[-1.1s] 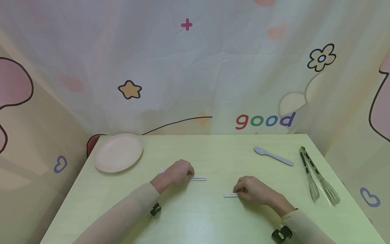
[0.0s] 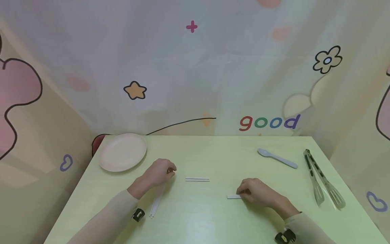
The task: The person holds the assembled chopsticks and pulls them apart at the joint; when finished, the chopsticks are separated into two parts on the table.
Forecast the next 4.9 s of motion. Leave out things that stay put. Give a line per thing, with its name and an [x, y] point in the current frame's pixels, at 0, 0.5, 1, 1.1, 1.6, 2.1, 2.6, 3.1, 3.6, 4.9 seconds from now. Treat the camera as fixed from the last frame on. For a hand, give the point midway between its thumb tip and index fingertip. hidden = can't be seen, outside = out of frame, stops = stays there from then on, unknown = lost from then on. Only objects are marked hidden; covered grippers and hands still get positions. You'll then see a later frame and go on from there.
white chopstick tip half: [157, 205] [157, 205] [157, 205] [157, 205] [157, 205] [157, 205] [157, 205] [158, 201] [157, 198] [165, 181]
white chopstick handle half: hidden [167, 180] [167, 180] [167, 180] [167, 180] [167, 180] [167, 180] [167, 180] [168, 179] [183, 168]
left hand: [179, 169] [171, 175] [167, 182] [167, 183] [166, 189] [165, 194] [165, 199] [162, 198] [159, 197] [166, 180]

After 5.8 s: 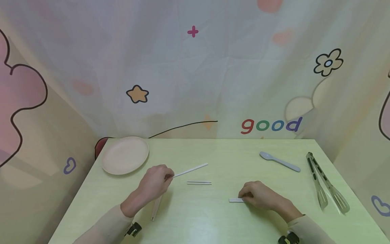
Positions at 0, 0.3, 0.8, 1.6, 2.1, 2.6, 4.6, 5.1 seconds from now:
white chopstick tip half: [177, 176] [179, 174] [184, 172] [193, 170] [198, 168] [200, 170] hidden [175, 163]
white chopstick handle half: [197, 167] [200, 166] [205, 166] [216, 167] [221, 168] [222, 169] hidden [246, 165]
left hand: [177, 174] [178, 172] [183, 170] [191, 167] [196, 166] [196, 167] unknown
right hand: [240, 194] [239, 194] [239, 188] [235, 173] [231, 169] [225, 168] unknown

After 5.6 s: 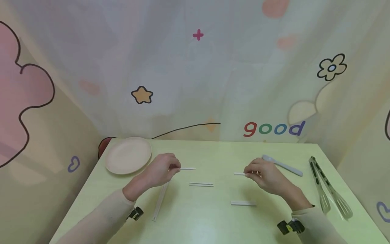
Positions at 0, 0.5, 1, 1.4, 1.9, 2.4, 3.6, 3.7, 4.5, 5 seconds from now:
white chopstick tip half: [184, 169] [187, 169] [189, 168] [189, 167] [192, 167] [195, 168] [198, 175] [199, 175] [201, 179] [201, 181]
white chopstick handle half: [246, 174] [245, 176] [245, 178] [244, 183] [242, 189] [242, 193] [243, 196] stops
left hand: [183, 167] [186, 168] [187, 167] [188, 166] [191, 165] [194, 166] [198, 171] [198, 171] [201, 175] [201, 177]
right hand: [244, 171] [244, 173] [243, 175] [241, 179] [240, 185] [240, 189] [241, 191] stops

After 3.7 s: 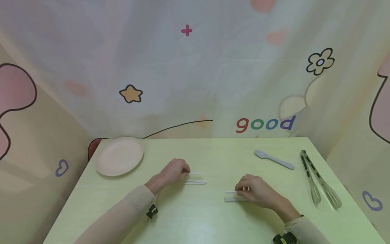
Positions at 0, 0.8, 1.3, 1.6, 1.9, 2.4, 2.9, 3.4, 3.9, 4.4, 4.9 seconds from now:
left hand: [192, 170] [194, 173] [195, 175] [195, 176] [195, 177] [194, 176] [190, 176] [179, 183] [166, 193] [163, 200] [162, 202]

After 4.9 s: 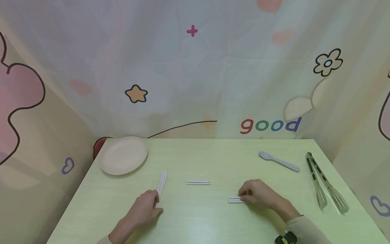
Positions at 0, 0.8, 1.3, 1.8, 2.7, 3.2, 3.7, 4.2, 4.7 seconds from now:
white assembled chopstick: [161, 192] [161, 193] [161, 194] [161, 194] [161, 193] [164, 189] [167, 185] [172, 181] [177, 178]
left hand: [166, 201] [161, 200] [159, 200] [159, 201] [159, 196] [161, 190] [165, 186] [169, 181] [173, 177]
right hand: [239, 192] [239, 192] [238, 192] [239, 193] [239, 192] [239, 192] [239, 192] [239, 191] [240, 184]

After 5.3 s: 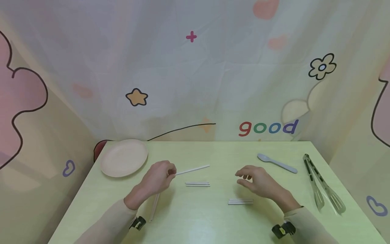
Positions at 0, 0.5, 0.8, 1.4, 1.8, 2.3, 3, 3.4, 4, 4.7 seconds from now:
white assembled chopstick: [185, 172] [190, 168] [193, 167] [198, 168] [200, 169] [202, 169] [206, 170] [207, 170] stops
left hand: [179, 172] [183, 167] [186, 166] [190, 167] [191, 168] [192, 169] [196, 168] [197, 169] [198, 169] [200, 171]
right hand: [236, 175] [236, 172] [234, 169] [229, 168] [225, 168] [223, 169] [220, 168] stops

